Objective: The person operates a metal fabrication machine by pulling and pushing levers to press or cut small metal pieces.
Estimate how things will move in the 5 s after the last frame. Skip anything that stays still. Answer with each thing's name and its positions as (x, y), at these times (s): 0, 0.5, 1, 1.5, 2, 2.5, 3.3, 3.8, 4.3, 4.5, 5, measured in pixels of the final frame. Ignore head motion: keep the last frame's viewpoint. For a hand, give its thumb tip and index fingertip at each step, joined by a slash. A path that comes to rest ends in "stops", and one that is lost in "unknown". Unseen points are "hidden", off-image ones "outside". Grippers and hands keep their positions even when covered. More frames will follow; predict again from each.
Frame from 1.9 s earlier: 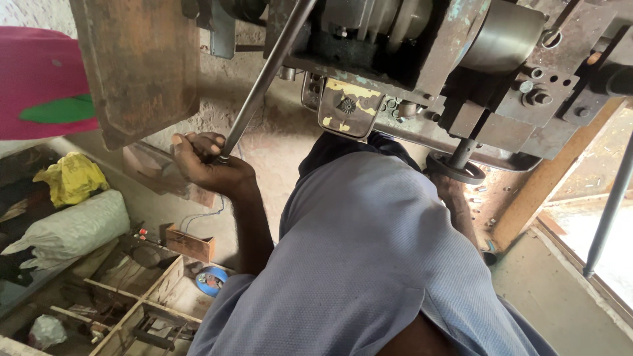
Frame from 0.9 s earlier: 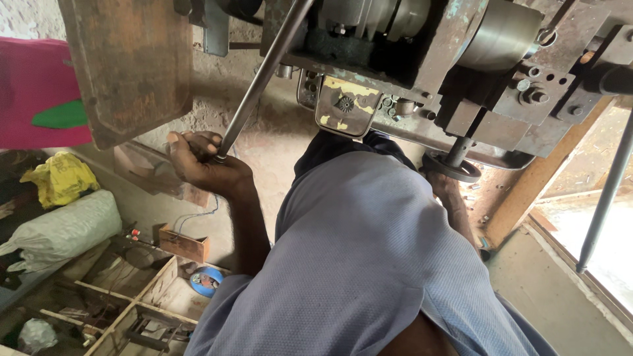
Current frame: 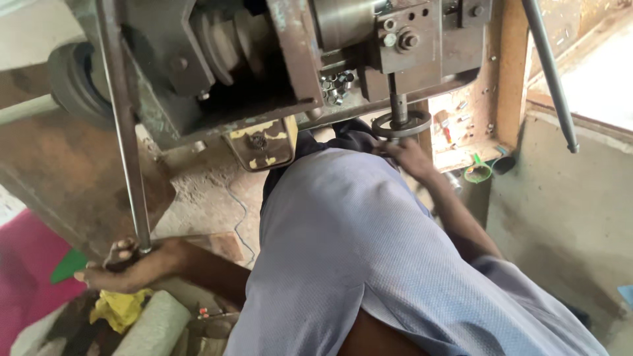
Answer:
long shiny steel lever: (124, 124) (133, 103) (138, 85) (137, 69) (134, 71) (151, 79) (134, 70) (134, 74) (136, 76) (132, 78) (145, 89)
dark metal handwheel: (401, 124) (405, 136) (406, 147) (403, 155) stops
left hand: (79, 282)/(88, 256) (81, 262)/(96, 239) (61, 241)/(75, 217) (41, 217)/(72, 209) (43, 212)/(54, 197) (85, 214)/(61, 210) (33, 215)/(55, 200) (35, 216)/(57, 200) (39, 218)/(58, 198) (39, 217)/(56, 198) (99, 206)/(64, 210)
right hand: (387, 143)/(382, 144) (397, 151)/(391, 152) (454, 143)/(424, 158) (453, 149)/(421, 159) (381, 152)/(381, 155) (392, 157)/(396, 155) (393, 163)/(384, 166) (452, 155)/(416, 154) (429, 159)/(404, 163) (375, 154)/(374, 155) (383, 159)/(381, 157)

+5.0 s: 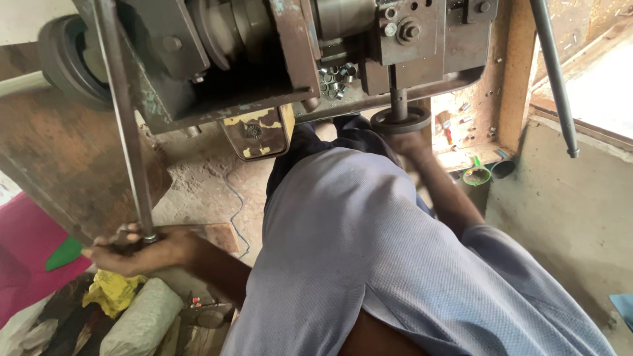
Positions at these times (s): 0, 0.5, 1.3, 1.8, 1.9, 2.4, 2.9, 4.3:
long shiny steel lever: (126, 119) (114, 114) stops
left hand: (113, 239)/(85, 249) (61, 261)/(59, 237) (66, 255)/(74, 235) (69, 253)/(83, 233) (70, 253)/(83, 234) (71, 252)/(86, 237) (64, 254)/(77, 234) (64, 254)/(80, 235)
right hand: (384, 128)/(382, 126) (407, 131)/(402, 120) (452, 107)/(417, 120) (434, 118)/(412, 122) (393, 128)/(390, 127) (384, 136)/(377, 141) (396, 135)/(392, 136) (388, 125)/(386, 125)

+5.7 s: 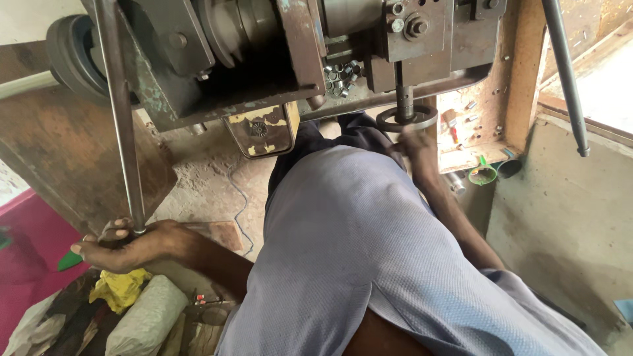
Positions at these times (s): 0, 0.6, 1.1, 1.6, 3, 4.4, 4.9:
right hand: (410, 127)/(398, 136) (459, 106)/(421, 114) (385, 123)/(383, 132) (390, 127)/(389, 129) (457, 105)/(420, 114) (407, 138)/(400, 140) (441, 113)/(420, 115)

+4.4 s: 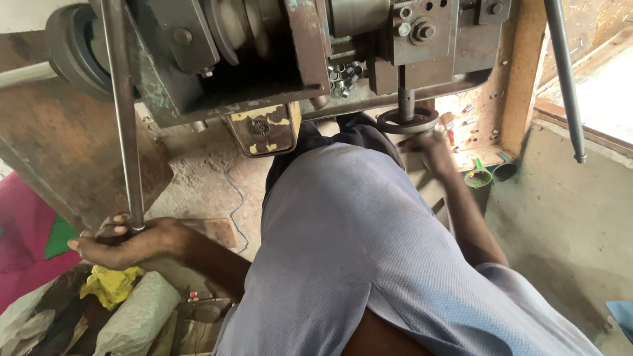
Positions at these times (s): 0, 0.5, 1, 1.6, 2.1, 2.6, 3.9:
left hand: (65, 248)/(84, 231) (68, 251)/(82, 230) (68, 249)/(84, 230) (71, 246)/(90, 234) (90, 248)/(99, 232) (60, 249)/(81, 231) (64, 249)/(81, 231)
right hand: (406, 137)/(398, 139) (441, 114)/(420, 115) (460, 108)/(423, 115) (403, 124)/(400, 129) (403, 122)/(397, 120) (395, 124)/(395, 118) (386, 125)/(389, 129)

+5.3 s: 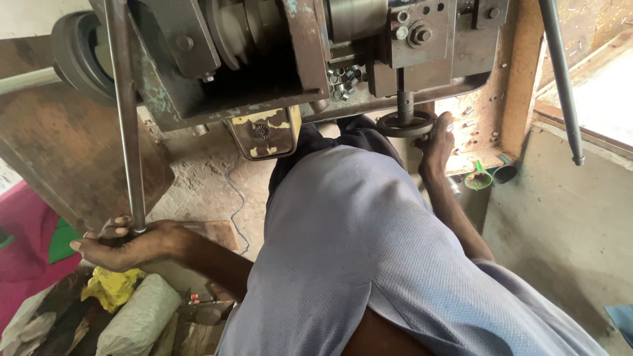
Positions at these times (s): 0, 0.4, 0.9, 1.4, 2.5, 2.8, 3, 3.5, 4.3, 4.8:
left hand: (65, 251)/(89, 234) (71, 250)/(92, 234) (77, 251)/(95, 233) (92, 250)/(102, 236) (68, 247)/(100, 237) (73, 249)/(103, 238) (72, 251)/(99, 238) (71, 245)/(102, 240) (72, 246)/(103, 238) (76, 252)/(97, 237)
right hand: (449, 117)/(421, 121) (459, 111)/(422, 119) (386, 130)/(392, 131) (388, 133)/(383, 131) (455, 111)/(423, 113) (459, 109)/(422, 115) (458, 107)/(420, 117) (416, 130)/(414, 131) (417, 137)/(413, 135) (451, 116)/(421, 118)

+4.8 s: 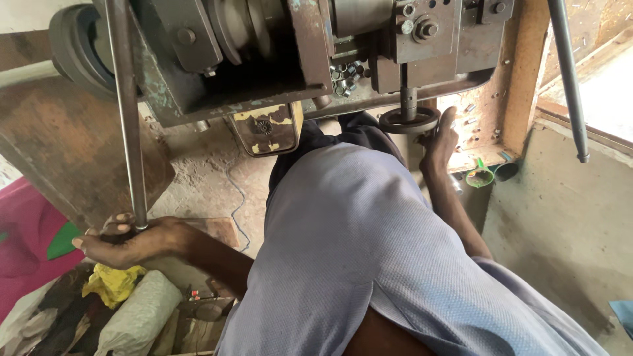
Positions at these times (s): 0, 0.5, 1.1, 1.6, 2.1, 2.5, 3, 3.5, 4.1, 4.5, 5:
left hand: (74, 249)/(95, 234) (71, 250)/(92, 232) (77, 249)/(93, 236) (96, 238)/(82, 232) (71, 248)/(92, 231) (73, 250)/(94, 231) (75, 252)/(91, 232) (72, 246)/(99, 236) (74, 247)/(99, 235) stops
right hand: (454, 113)/(423, 115) (463, 107)/(424, 115) (422, 124)/(415, 122) (399, 124)/(392, 122) (392, 133)/(393, 127) (457, 109)/(423, 113) (461, 104)/(422, 113) (413, 129)/(410, 130) (392, 125)/(390, 122) (404, 123)/(400, 119) (461, 108)/(425, 117)

